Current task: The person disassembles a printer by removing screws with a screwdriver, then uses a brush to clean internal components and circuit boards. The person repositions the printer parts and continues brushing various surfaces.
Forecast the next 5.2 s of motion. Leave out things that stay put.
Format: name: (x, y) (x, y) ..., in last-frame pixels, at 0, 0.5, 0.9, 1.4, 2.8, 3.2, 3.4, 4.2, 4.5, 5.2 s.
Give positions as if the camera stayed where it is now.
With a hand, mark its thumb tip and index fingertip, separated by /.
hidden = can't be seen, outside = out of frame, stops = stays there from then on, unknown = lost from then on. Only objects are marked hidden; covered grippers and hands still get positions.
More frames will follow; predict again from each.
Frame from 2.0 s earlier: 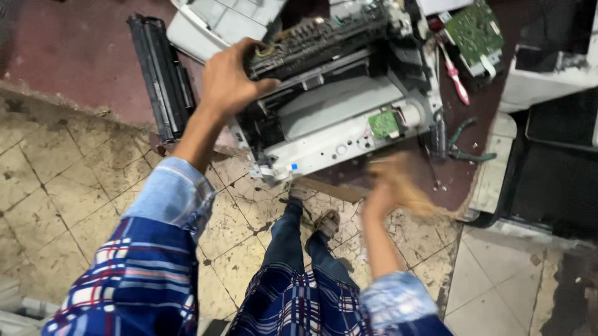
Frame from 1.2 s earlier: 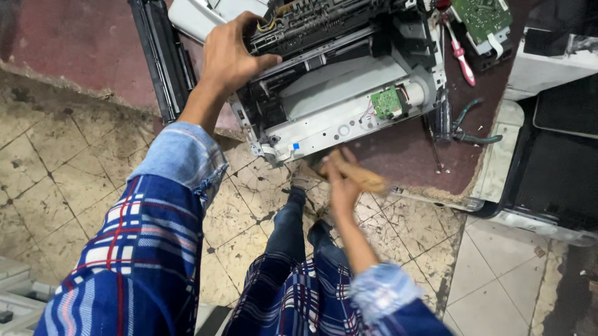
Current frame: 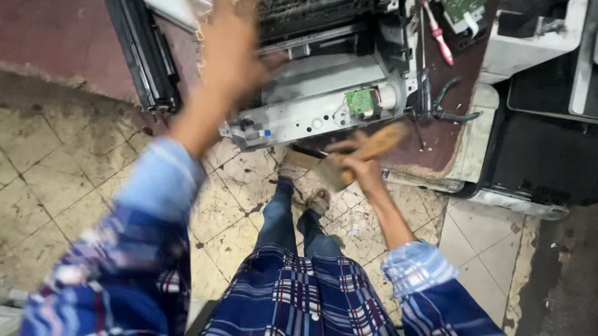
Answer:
open printer chassis: (322, 63) (304, 61) (297, 50) (304, 50) (309, 51) (306, 46) (313, 45) (314, 49) (322, 55) (308, 55)
wooden-handled paintbrush: (360, 156) (378, 159) (459, 144) (403, 100) (398, 110) (402, 94) (418, 88) (279, 174) (248, 127) (241, 136)
left hand: (277, 64)/(267, 16) (296, 144)/(318, 87) (294, 105)/(311, 55) (305, 106)/(311, 73) (298, 102)/(310, 78) (300, 99)/(309, 74) (299, 98)/(307, 75) (295, 114)/(315, 71) (299, 119)/(317, 71) (296, 125)/(316, 71)
right hand: (340, 166)/(339, 150) (372, 159)/(356, 147) (417, 135)/(437, 120) (383, 109)/(398, 100) (377, 115)/(388, 102) (382, 110)/(395, 101) (387, 105)/(402, 94) (254, 175)/(261, 156) (230, 155)/(236, 143) (235, 152)/(240, 146)

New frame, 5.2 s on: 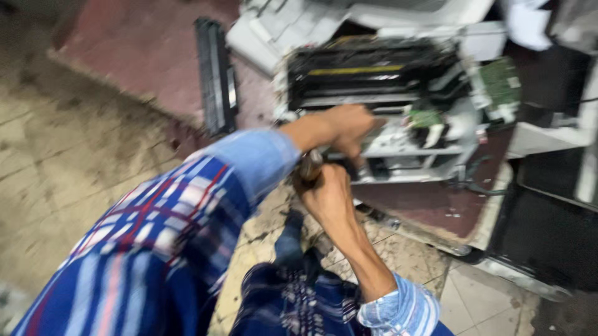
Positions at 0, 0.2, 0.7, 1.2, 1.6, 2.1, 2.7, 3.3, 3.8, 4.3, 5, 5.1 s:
open printer chassis: (378, 107) (374, 109) (361, 140) (371, 148) (390, 135) (413, 126) (404, 139) (424, 133) (448, 139) (463, 155) (448, 147) (455, 142)
wooden-handled paintbrush: (311, 166) (362, 197) (463, 199) (449, 257) (454, 244) (456, 235) (526, 265) (462, 241) (446, 229) (463, 222) (508, 221) (505, 207)
left hand: (356, 165)/(381, 121) (354, 163)/(384, 123) (339, 188)/(376, 159) (337, 177)/(378, 171) (331, 148)/(381, 133) (448, 175)/(436, 149) (459, 198)/(427, 181) (488, 187)/(466, 177) (479, 193)/(460, 185) (464, 210)/(459, 189) (455, 173)/(423, 140) (460, 170)/(430, 150)
right hand: (303, 179)/(308, 175) (351, 198)/(349, 193) (455, 189)/(451, 184) (448, 240)/(437, 233) (442, 238)/(429, 203) (454, 218)/(439, 181) (526, 248)/(509, 228) (464, 228)/(458, 224) (434, 218)/(439, 212) (449, 209)/(453, 206) (497, 206)/(490, 203) (489, 202)/(490, 196)

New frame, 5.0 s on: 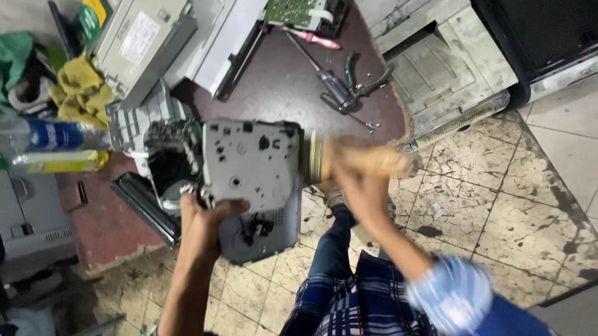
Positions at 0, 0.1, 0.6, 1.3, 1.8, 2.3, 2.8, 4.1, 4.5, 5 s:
open printer chassis: (226, 182) (223, 176) (223, 175) (198, 178) (200, 182) (191, 192) (184, 180) (229, 170) (240, 168) (220, 182)
wooden-handled paintbrush: (355, 160) (343, 150) (337, 193) (333, 150) (327, 216) (350, 186) (257, 131) (201, 79) (202, 54) (184, 63)
left hand: (239, 205)/(213, 192) (239, 200)/(225, 193) (236, 193)/(221, 180) (238, 198)/(231, 183) (251, 183)/(247, 173) (280, 195)/(265, 178) (272, 196)/(257, 167) (292, 199)/(263, 159) (308, 205)/(280, 164) (224, 167)/(233, 162)
right hand: (327, 165)/(329, 160) (319, 167)/(324, 153) (320, 214)/(323, 193) (310, 174)/(313, 163) (316, 196)/(319, 183) (323, 188)/(326, 170) (241, 148)/(233, 131) (190, 101)/(189, 81) (200, 83)/(213, 63) (191, 102)/(191, 78)

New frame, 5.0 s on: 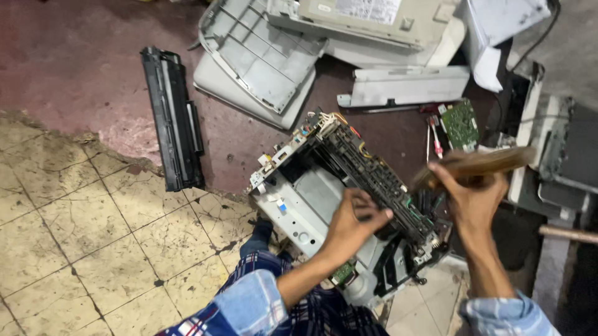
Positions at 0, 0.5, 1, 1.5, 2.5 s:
open printer chassis: (348, 207) (339, 213) (339, 219) (341, 216) (335, 217)
wooden-handled paintbrush: (472, 165) (459, 173) (421, 123) (412, 165) (403, 211)
left hand: (390, 221)/(369, 204) (380, 200)/(359, 182) (383, 207)/(358, 186) (389, 209)/(363, 184) (387, 201)/(371, 181)
right hand: (433, 174)/(449, 162) (426, 169)/(442, 160) (373, 124)/(386, 119) (367, 184)/(358, 154) (369, 197)/(362, 177)

